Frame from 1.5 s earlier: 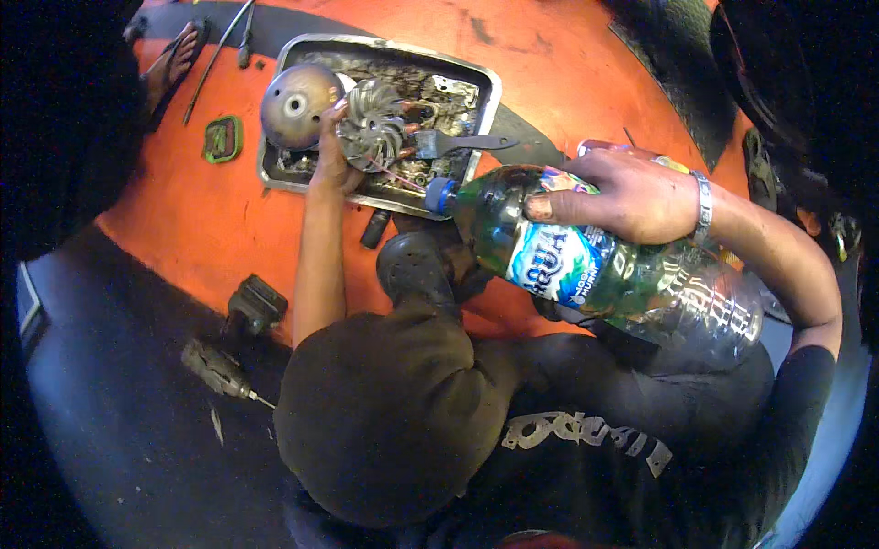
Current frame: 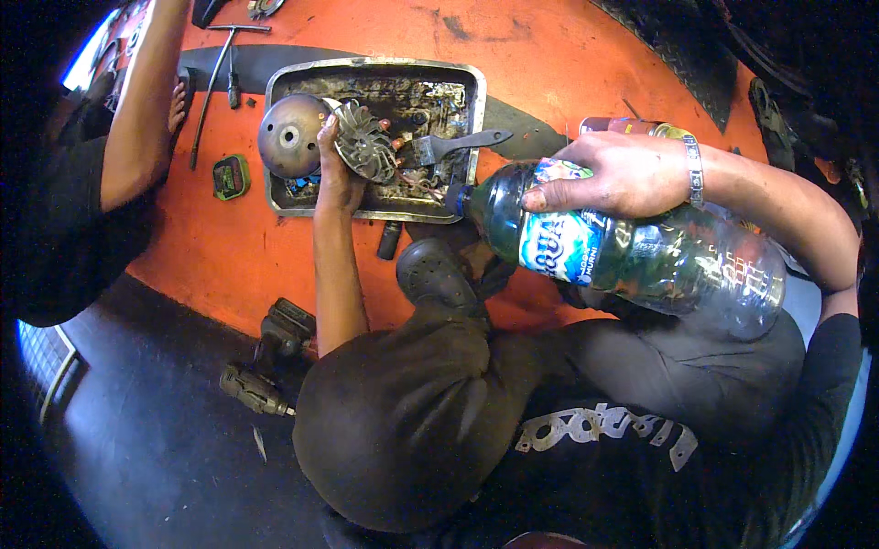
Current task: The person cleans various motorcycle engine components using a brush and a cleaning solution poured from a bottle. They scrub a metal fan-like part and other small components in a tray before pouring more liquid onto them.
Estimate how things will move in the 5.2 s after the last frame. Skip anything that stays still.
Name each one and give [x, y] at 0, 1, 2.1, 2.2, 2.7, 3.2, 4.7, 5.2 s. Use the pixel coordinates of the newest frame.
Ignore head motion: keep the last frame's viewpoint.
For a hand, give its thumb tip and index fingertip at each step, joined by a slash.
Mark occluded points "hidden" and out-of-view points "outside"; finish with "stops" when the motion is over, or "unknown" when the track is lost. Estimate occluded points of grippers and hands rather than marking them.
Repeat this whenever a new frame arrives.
finned metal pulley fan: [364, 141] [246, 170] [345, 163] [342, 164] [367, 156] [364, 162] [369, 152] [373, 151]
Aqua plastic bottle with red straw: [618, 247] [600, 225] [620, 14] [618, 24] stops
dark-handled paintbrush: [453, 144] [453, 144] [453, 144] [453, 144] [446, 156] [424, 137] [438, 183] [443, 180]
left hand: [324, 115]/[368, 108] [181, 226]/[214, 101] [306, 150]/[329, 113] [303, 151]/[329, 115] [331, 133]/[353, 105] [327, 135]/[355, 111] [346, 127]/[355, 97] [346, 130]/[360, 96]
right hand: [530, 208]/[571, 205] [600, 247]/[573, 146] [620, 22]/outside [620, 50]/[641, 42] [485, 171]/[481, 137] [397, 139]/[406, 129] [417, 184]/[410, 160] [415, 179]/[409, 158]

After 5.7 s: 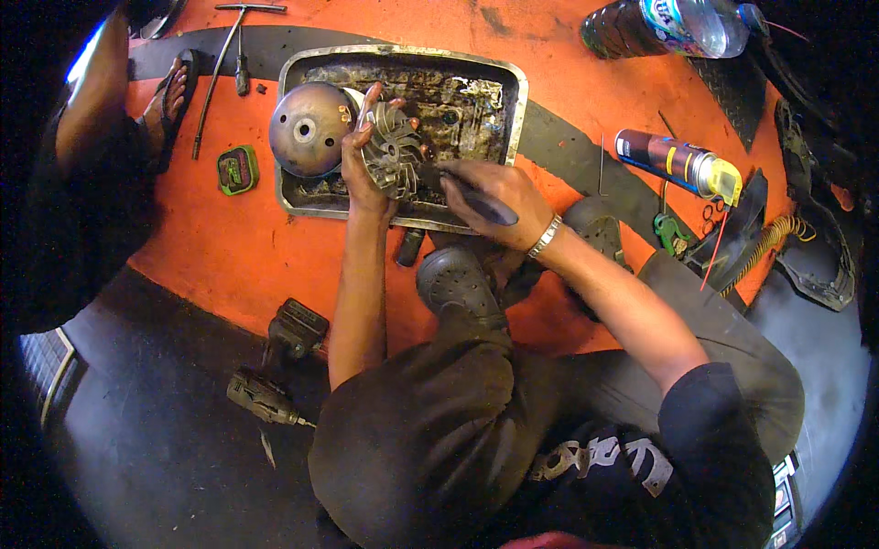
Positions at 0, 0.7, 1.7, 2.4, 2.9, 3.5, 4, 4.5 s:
dark-handled paintbrush: [467, 195] [466, 186] [470, 192] [467, 182] [510, 155] [480, 182] [476, 193] [477, 189]
left hand: [364, 126]/[378, 87] [363, 128]/[374, 84] [351, 114]/[375, 81] [368, 116]/[383, 79] [347, 118]/[368, 82] [356, 115]/[376, 77] [359, 108]/[380, 77] [367, 118]/[391, 86]
right hand: [446, 190]/[445, 168] [436, 191]/[431, 166] [441, 182]/[434, 157] [442, 190]/[432, 167] [467, 154]/[470, 136] [450, 181]/[442, 152] stops

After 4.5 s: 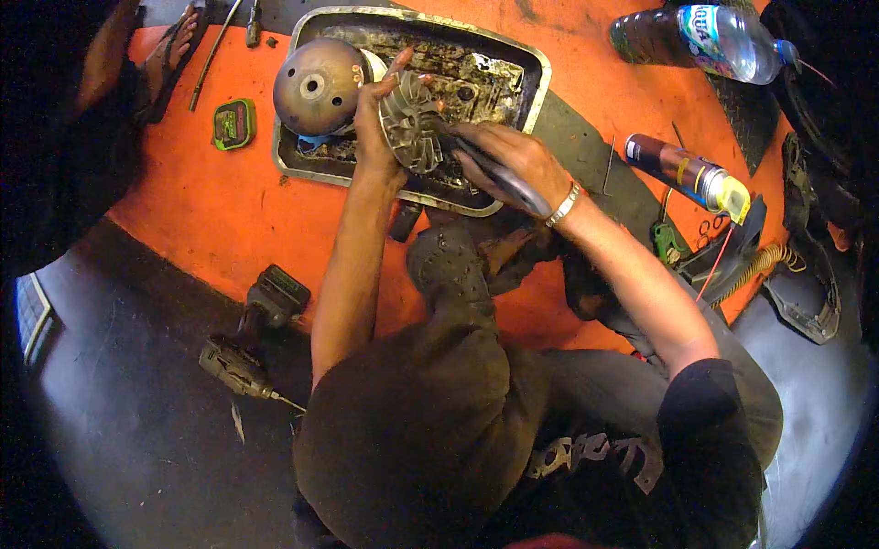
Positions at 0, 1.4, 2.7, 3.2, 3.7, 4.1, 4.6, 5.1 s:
left hand: [381, 80]/[410, 53] [362, 79]/[428, 77] [384, 80]/[441, 77] [383, 86]/[439, 84] [379, 89]/[443, 92] stops
right hand: [462, 158]/[454, 131] [467, 160]/[454, 126] [474, 173]/[460, 142] [474, 169]/[459, 140] [476, 165]/[458, 134] stops

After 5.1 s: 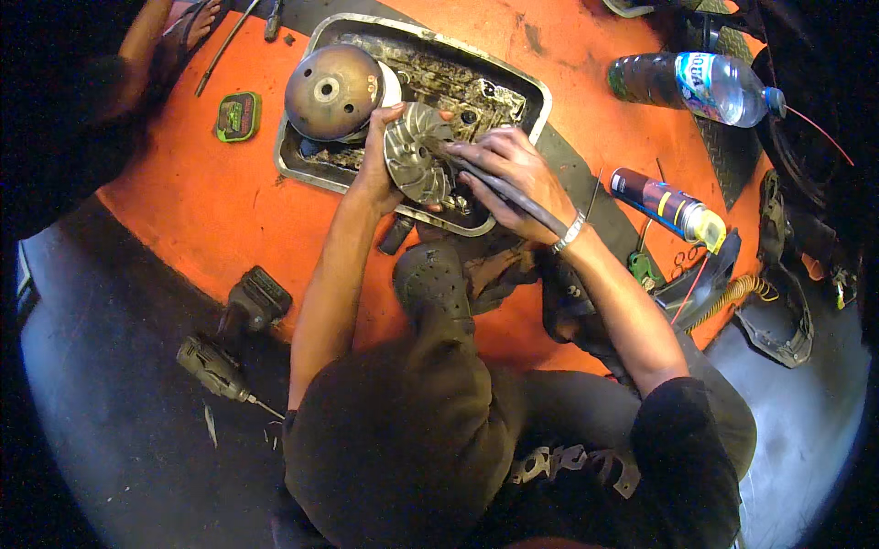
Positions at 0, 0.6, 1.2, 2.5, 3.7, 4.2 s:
dark-handled paintbrush: [497, 185] [508, 180] [505, 174] [501, 140] [481, 144] [493, 158]
left hand: [391, 103]/[448, 113] [391, 114]/[451, 125] [390, 107]/[451, 119] [382, 125]/[442, 123] [370, 121]/[424, 103] [382, 118]/[441, 104]
right hand: [476, 183]/[458, 152] [488, 179]/[460, 152] [477, 166]/[469, 147] [458, 142]/[462, 129] [443, 127]/[450, 117] [448, 149]/[451, 121]

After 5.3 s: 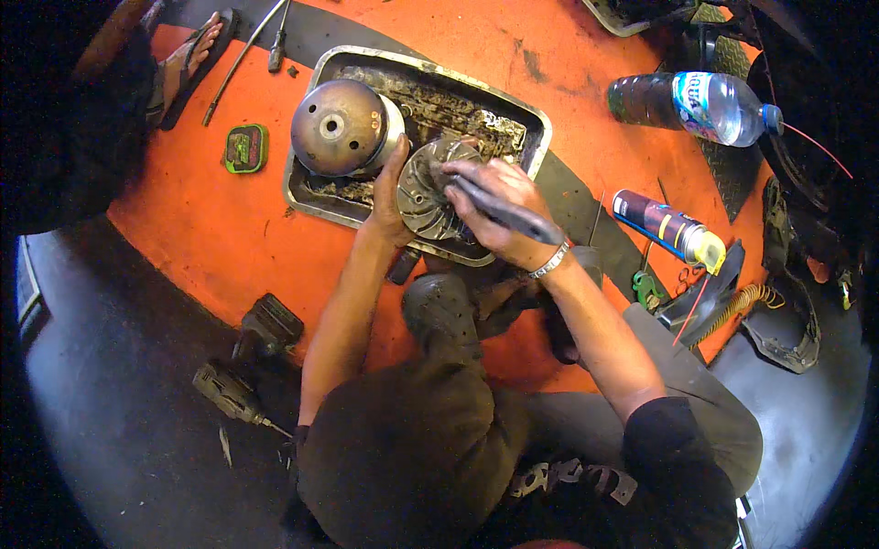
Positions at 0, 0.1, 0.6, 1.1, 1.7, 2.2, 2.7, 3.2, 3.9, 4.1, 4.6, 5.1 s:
finned metal pulley fan: [439, 189] [440, 197] [438, 187] [441, 189] [442, 181] [451, 177] [453, 177] [459, 178] [453, 174] [451, 175] [450, 177] [435, 173]
dark-handled paintbrush: [497, 207] [505, 201] [502, 209] [498, 226] [498, 228] [503, 237] [495, 261] [504, 247] [502, 245] [519, 226] [518, 224] [541, 193]
left hand: [409, 140]/[468, 142] [412, 141]/[469, 143] [408, 149]/[471, 143] [408, 147]/[469, 152] [410, 141]/[475, 149] [432, 143]/[482, 149] [433, 146]/[469, 149] [445, 151]/[486, 136] [436, 152]/[473, 136] [438, 152]/[476, 132] [435, 156]/[474, 134] [418, 160]/[455, 125]
right hand: [450, 196]/[448, 169] [452, 193]/[452, 168] [455, 215]/[450, 180] [455, 221]/[440, 186] [460, 220]/[445, 190] [470, 229]/[441, 201] [478, 238]/[439, 224] [477, 235]/[460, 209] [479, 237]/[454, 215] [477, 233]/[460, 204] [473, 226]/[463, 197] [503, 191]/[499, 169]

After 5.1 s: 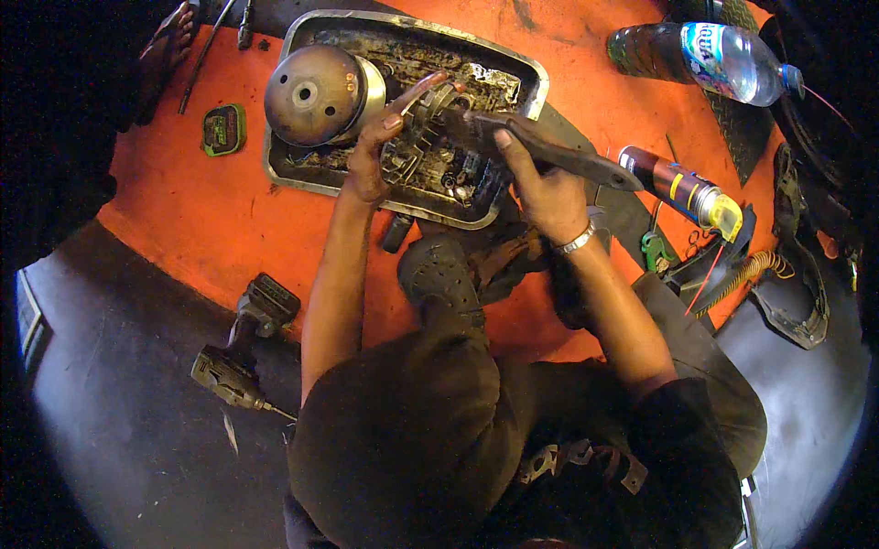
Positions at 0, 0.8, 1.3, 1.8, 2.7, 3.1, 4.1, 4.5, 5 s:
finned metal pulley fan: [419, 132] [407, 118] [386, 115] [396, 118] [426, 119] [431, 120] [435, 124] [430, 125] [427, 124]
Aqua plastic bottle with red straw: [700, 58] [700, 58] [700, 58] [734, 58] [611, 357] [613, 372] [622, 364] [624, 363] [631, 358]
dark-handled paintbrush: [538, 147] [469, 216] [498, 98] stops
left hand: [397, 119]/[440, 79] [364, 116]/[398, 72] [317, 111]/[383, 62] [326, 96]/[382, 67] [401, 91]/[453, 74] [407, 85]/[458, 73] [415, 90]/[465, 84] [412, 90]/[463, 91] [407, 103]/[458, 82]
right hand: [496, 147]/[492, 124] [434, 195]/[437, 171] [593, 107]/[631, 120] [721, 31]/[786, 80] [569, 312]/[572, 281] [570, 330]/[571, 291] [589, 308]/[585, 256] [596, 297]/[586, 252] [604, 285]/[594, 261]

